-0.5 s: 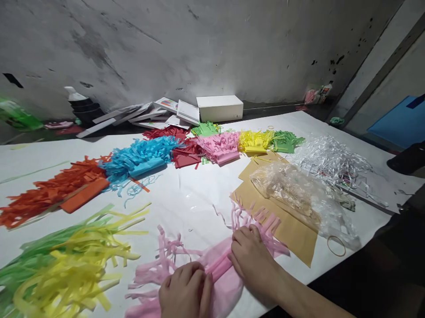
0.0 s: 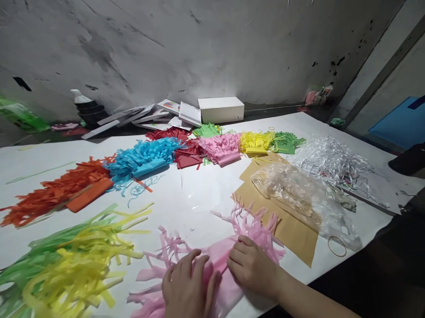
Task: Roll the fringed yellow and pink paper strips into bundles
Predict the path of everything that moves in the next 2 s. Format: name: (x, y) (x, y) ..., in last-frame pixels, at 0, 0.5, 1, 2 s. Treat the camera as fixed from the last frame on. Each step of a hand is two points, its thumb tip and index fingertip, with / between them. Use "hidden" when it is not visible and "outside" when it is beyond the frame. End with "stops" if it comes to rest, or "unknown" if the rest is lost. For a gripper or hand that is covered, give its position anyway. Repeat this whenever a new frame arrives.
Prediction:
left hand: (209, 270)/(211, 264) (209, 278)/(217, 279) (211, 271)/(217, 273) (216, 265)/(224, 272)
right hand: (229, 262)/(233, 271) (238, 258)/(239, 266) (229, 266)/(230, 275) (236, 260)/(236, 266)

